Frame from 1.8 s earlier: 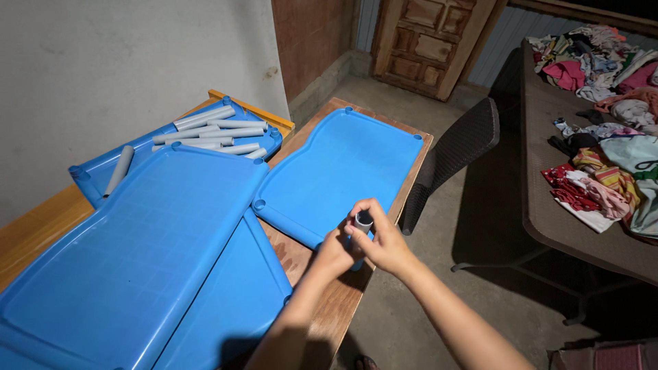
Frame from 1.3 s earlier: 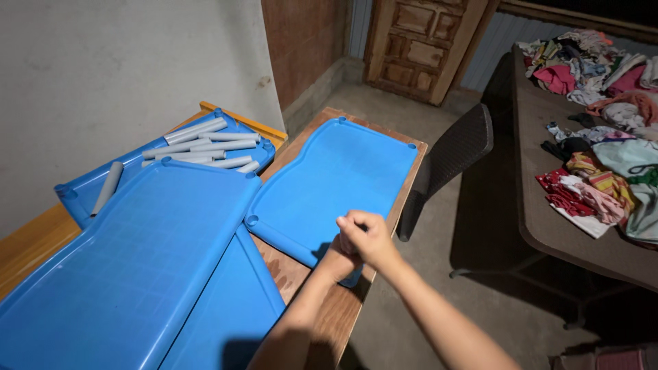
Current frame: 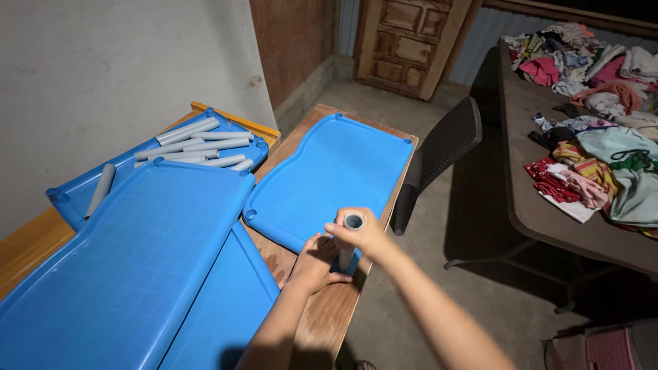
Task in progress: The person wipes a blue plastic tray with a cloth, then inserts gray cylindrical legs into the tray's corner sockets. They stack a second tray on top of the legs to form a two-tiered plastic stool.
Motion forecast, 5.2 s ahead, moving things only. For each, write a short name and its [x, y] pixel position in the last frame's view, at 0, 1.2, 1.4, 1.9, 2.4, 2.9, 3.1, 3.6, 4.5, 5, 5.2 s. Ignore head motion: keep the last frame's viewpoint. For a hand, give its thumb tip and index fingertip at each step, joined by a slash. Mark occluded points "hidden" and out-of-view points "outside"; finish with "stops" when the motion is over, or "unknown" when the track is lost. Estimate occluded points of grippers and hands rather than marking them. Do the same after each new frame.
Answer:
gray cylindrical leg: [349, 244] [376, 229] [375, 231] [378, 231] [375, 228] [377, 228] [377, 227] [382, 225] [376, 226] stops
left hand: [349, 280]/[344, 245] [348, 262]/[350, 222] [349, 263]/[348, 224] [349, 263]/[350, 224] [349, 262]/[351, 223] [350, 262]/[347, 224] [351, 261]/[347, 225] [408, 205]/[395, 193] [409, 192]/[396, 202] [410, 208]/[399, 215] [412, 206]/[396, 205]
right hand: [327, 227]/[340, 235] [358, 214]/[366, 220] [363, 220]/[368, 222] [365, 218]/[365, 203] [358, 202]/[368, 210] [366, 215]/[381, 209] [369, 204]/[377, 204] [370, 253]/[375, 220] [359, 259]/[366, 237] [358, 262]/[375, 222] [360, 255]/[370, 225]

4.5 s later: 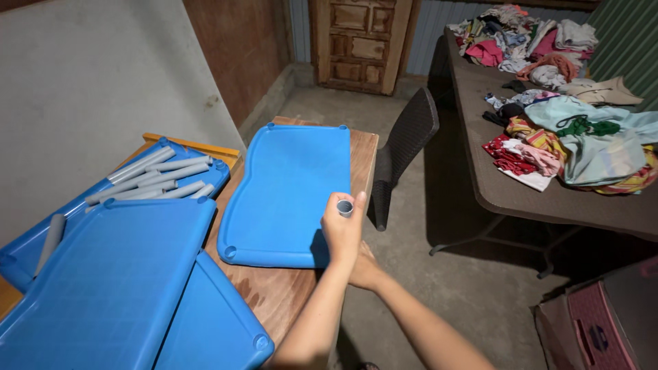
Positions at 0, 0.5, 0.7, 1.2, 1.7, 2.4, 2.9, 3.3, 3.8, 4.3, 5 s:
blue plastic tray: [290, 195] [291, 194] [290, 195] [294, 195] [295, 195] [300, 193] [301, 190] [288, 186] [278, 187] [283, 185] [289, 185]
gray cylindrical leg: [341, 230] [340, 236] [340, 234] [339, 239] [341, 233] [345, 234] [344, 231] [355, 210] [358, 205] stops
gray cylindrical leg: [203, 192] [203, 192] [203, 192] [203, 192] [203, 192] [203, 192] [203, 192] [203, 192] [203, 192] [182, 199] [178, 166]
blue plastic tray: [95, 298] [95, 298] [95, 298] [95, 298] [95, 298] [95, 298] [95, 298] [95, 298] [43, 340] [64, 344] [64, 344]
left hand: [361, 194]/[350, 205] [364, 210]/[355, 218] [364, 207]/[350, 209] [362, 218]/[351, 224] [365, 202]/[355, 215] [369, 209]/[358, 216] [275, 207]/[260, 193] [253, 243]/[238, 237] [188, 279]/[164, 252] [188, 217]/[181, 208] [181, 173]/[172, 165]
right hand: [329, 266]/[334, 243] [329, 270]/[340, 226] [329, 263]/[335, 230] [330, 272]/[340, 228] [331, 268]/[340, 228] [333, 266]/[343, 228] [340, 260]/[357, 239] [349, 240]/[358, 229] [279, 248]/[285, 248] [249, 237]/[247, 223] [248, 248]/[247, 228]

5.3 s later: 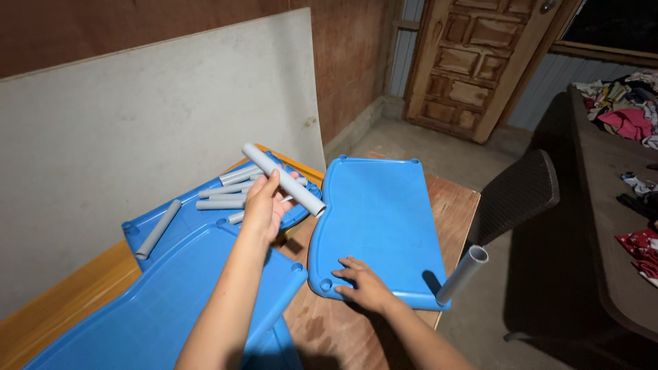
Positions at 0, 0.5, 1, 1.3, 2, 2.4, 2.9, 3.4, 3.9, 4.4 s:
gray cylindrical leg: [284, 180] [348, 250] [341, 262] [333, 264] [330, 263] [336, 259] [332, 259] stops
left hand: [275, 172]/[282, 168] [336, 277]/[333, 266] [315, 273]/[322, 255] [337, 243]/[336, 229] [315, 237]/[304, 216] [351, 222]/[342, 235] [347, 233]/[340, 236] [349, 237]/[338, 245] [346, 221]/[339, 235] [349, 236]/[338, 239]
right hand: [339, 291]/[335, 272] [372, 245]/[379, 232] [346, 258]/[351, 230] [336, 262]/[336, 232] [368, 301]/[367, 268] [369, 314]/[370, 273] stops

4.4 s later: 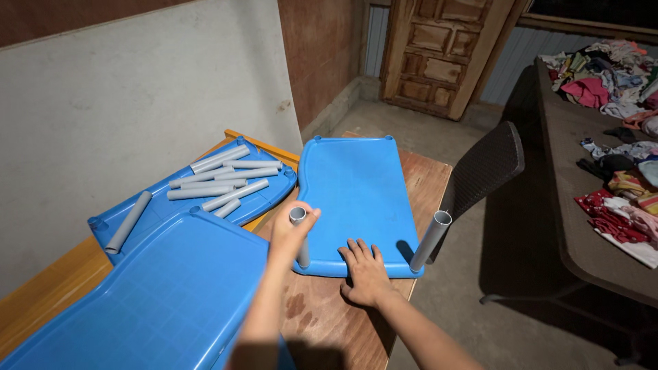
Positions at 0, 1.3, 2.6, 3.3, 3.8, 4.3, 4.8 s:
blue plastic tray: [355, 203] [355, 203] [355, 203] [360, 206] [396, 199] [398, 202] [371, 172]
gray cylindrical leg: [430, 242] [430, 242] [430, 242] [456, 238] [531, 186] [541, 180] [502, 81]
gray cylindrical leg: [300, 238] [306, 235] hidden [313, 233] [450, 243] [478, 239] [555, 177]
gray cylindrical leg: [227, 208] [236, 200] [308, 197] [399, 280] [463, 267] [500, 265] [462, 261]
left hand: [317, 214]/[307, 217] [254, 198]/[253, 191] [310, 215]/[315, 204] [339, 203]/[326, 201] [376, 215]/[361, 209] [383, 220]/[381, 213] [423, 215]/[405, 208]
right hand: [344, 286]/[343, 248] [322, 291]/[317, 253] [352, 212]/[327, 214] [384, 275]/[384, 258] [434, 258]/[451, 243] [471, 258]/[489, 240] [471, 231]/[454, 231]

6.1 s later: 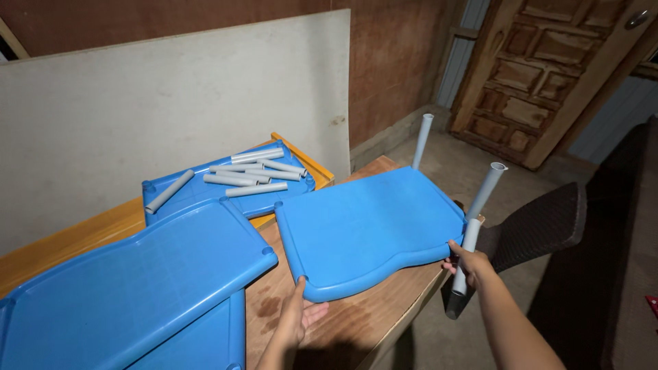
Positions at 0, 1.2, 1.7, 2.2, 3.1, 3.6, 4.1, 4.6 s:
gray cylindrical leg: [466, 257] [339, 273] [329, 281] [315, 286] [316, 286] [319, 285] stops
left hand: [304, 279]/[315, 288] [323, 314]/[325, 294] [326, 314]/[324, 295] [328, 314]/[327, 293] [349, 267]/[337, 242] [355, 255]/[344, 264] [353, 257]/[344, 267] [351, 264]/[342, 264]
right hand: [449, 243]/[450, 252] [331, 268]/[341, 258] [322, 283]/[330, 269] [318, 278]/[328, 244] [350, 297]/[354, 270] [348, 326]/[344, 283] [350, 327]/[345, 282] [349, 325]/[348, 278]

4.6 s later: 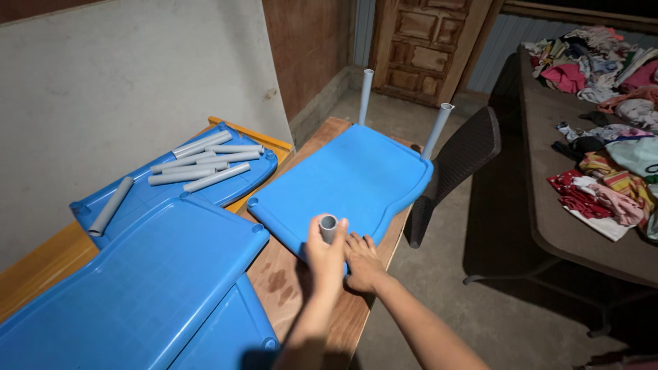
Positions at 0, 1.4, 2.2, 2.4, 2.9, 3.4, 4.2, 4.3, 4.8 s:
blue plastic tray: [342, 191] [342, 191] [345, 185] stops
gray cylindrical leg: [365, 98] [365, 98] [322, 92] [319, 92] [310, 94] stops
gray cylindrical leg: [437, 132] [437, 132] [396, 102] [393, 100] [384, 99] stops
gray cylindrical leg: [327, 243] [322, 243] [401, 220] [404, 208] [410, 215] stops
gray cylindrical leg: [217, 177] [217, 177] [217, 177] [217, 177] [217, 177] [214, 179] [275, 188] [282, 195] [312, 207]
left hand: [345, 219]/[335, 223] [343, 221]/[335, 230] [414, 220]/[400, 196] [367, 221]/[362, 200] [274, 202]/[272, 191] [229, 187]/[225, 174] [283, 185]/[279, 177] [283, 189]/[282, 183] [274, 226]/[277, 223]
right hand: [350, 279]/[337, 239] [343, 280]/[335, 243] [381, 239]/[386, 220] [394, 230]/[411, 220] [307, 216]/[311, 202] [304, 214]/[308, 201] [327, 238]/[326, 223] [329, 244]/[329, 225] [323, 201]/[332, 194]

